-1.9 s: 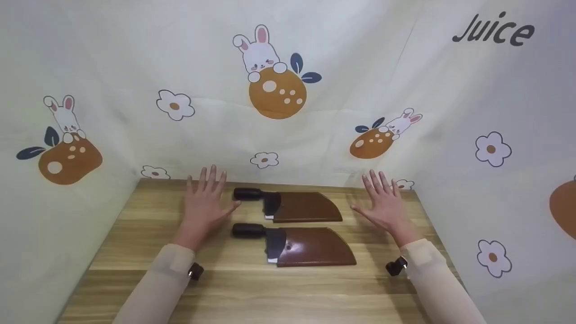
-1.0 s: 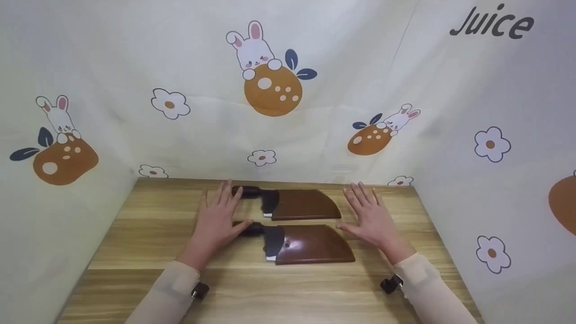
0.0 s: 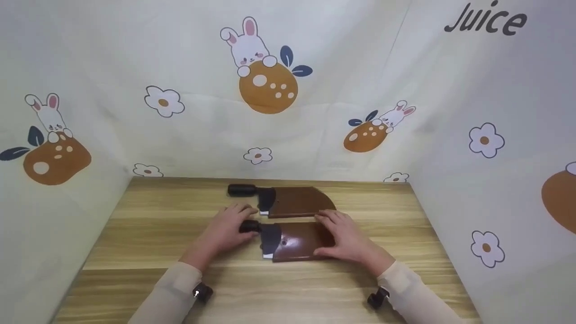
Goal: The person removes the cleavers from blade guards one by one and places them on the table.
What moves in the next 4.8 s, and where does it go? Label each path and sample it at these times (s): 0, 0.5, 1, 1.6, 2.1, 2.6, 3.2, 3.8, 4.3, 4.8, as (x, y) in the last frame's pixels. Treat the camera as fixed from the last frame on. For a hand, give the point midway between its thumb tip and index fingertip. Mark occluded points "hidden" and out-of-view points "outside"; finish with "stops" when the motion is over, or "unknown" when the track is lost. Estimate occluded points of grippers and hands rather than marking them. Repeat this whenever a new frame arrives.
black-handled cleaver: (272, 238) (272, 238) (272, 238) (275, 235) (277, 232) (278, 229) (278, 228) (277, 229) stops
brown leather blade guard: (310, 242) (308, 243) (307, 244) (311, 239) (314, 236) (316, 233) (319, 233) stops
right hand: (311, 236) (296, 243) (288, 245) (291, 242) (295, 237) (297, 235) (301, 233) stops

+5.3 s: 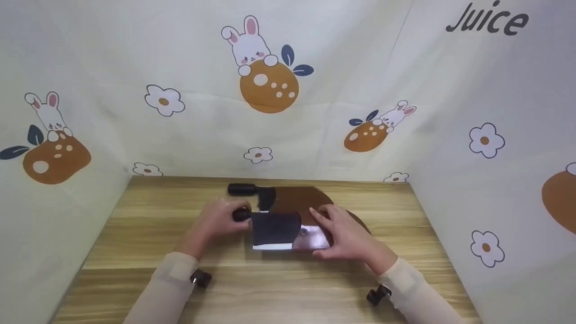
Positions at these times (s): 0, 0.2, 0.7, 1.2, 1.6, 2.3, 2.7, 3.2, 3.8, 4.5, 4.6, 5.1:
black-handled cleaver: (270, 229) (270, 229) (271, 228) (268, 228) (266, 228) (263, 228) (262, 229) (259, 229) (254, 229) (252, 235) (252, 236) (251, 241)
brown leather blade guard: (328, 232) (328, 233) (330, 233) (333, 232) (336, 232) (339, 232) (342, 232) (347, 232) (352, 232) (357, 235) (358, 236) (356, 242)
left hand: (247, 220) (247, 220) (248, 220) (243, 219) (241, 218) (239, 218) (236, 218) (233, 219) (229, 220) (227, 224) (227, 225) (227, 231)
right hand: (308, 233) (309, 233) (310, 233) (313, 233) (316, 232) (319, 233) (322, 233) (326, 233) (331, 235) (337, 237) (338, 238) (337, 244)

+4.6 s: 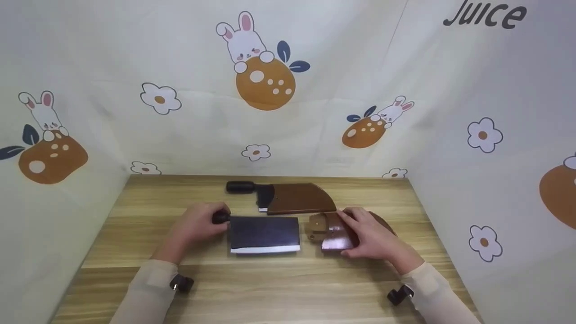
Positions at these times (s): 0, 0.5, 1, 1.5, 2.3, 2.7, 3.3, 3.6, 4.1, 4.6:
brown leather blade guard: (356, 232) (355, 238) (354, 242) (354, 243) (349, 243) stops
left hand: (226, 223) (226, 228) (227, 229) (227, 230) (227, 219) (238, 202) (248, 189) (250, 190) stops
right hand: (337, 234) (335, 240) (334, 243) (334, 243) (330, 232) (320, 215) (303, 202) (296, 201) (288, 202) (286, 203)

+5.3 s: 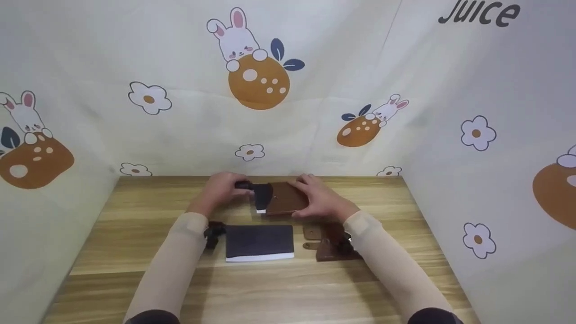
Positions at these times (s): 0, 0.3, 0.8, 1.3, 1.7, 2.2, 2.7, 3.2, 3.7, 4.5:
brown leather blade guard: (298, 198) (300, 196) (302, 195) (303, 194) (309, 193) (310, 194) (310, 193) (312, 194) (316, 194) (317, 195)
right hand: (286, 201) (287, 198) (290, 198) (290, 197) (296, 196) (297, 197) (298, 197) (300, 197) stops

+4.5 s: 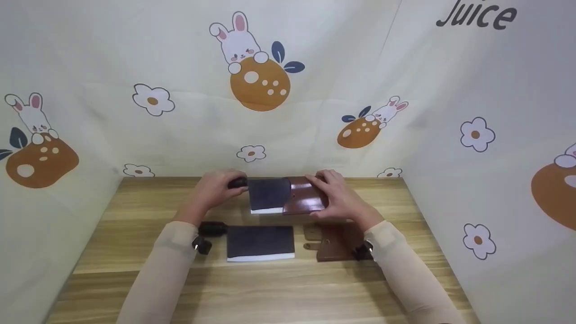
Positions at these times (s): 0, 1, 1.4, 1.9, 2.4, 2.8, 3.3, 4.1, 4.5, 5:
black-handled cleaver: (265, 193) (264, 193) (264, 193) (261, 193) (257, 193) (257, 193) (257, 193) (254, 193) stops
brown leather blade guard: (318, 195) (321, 194) (322, 194) (323, 195) (326, 194) (327, 194) (329, 193) (333, 193) (339, 189) (342, 191)
left hand: (243, 187) (241, 186) (241, 186) (237, 187) (233, 187) (233, 187) (232, 187) (228, 186) (225, 185) (223, 185)
right hand: (304, 199) (308, 198) (309, 198) (309, 198) (312, 197) (314, 198) (315, 198) (321, 195) (327, 192) (331, 194)

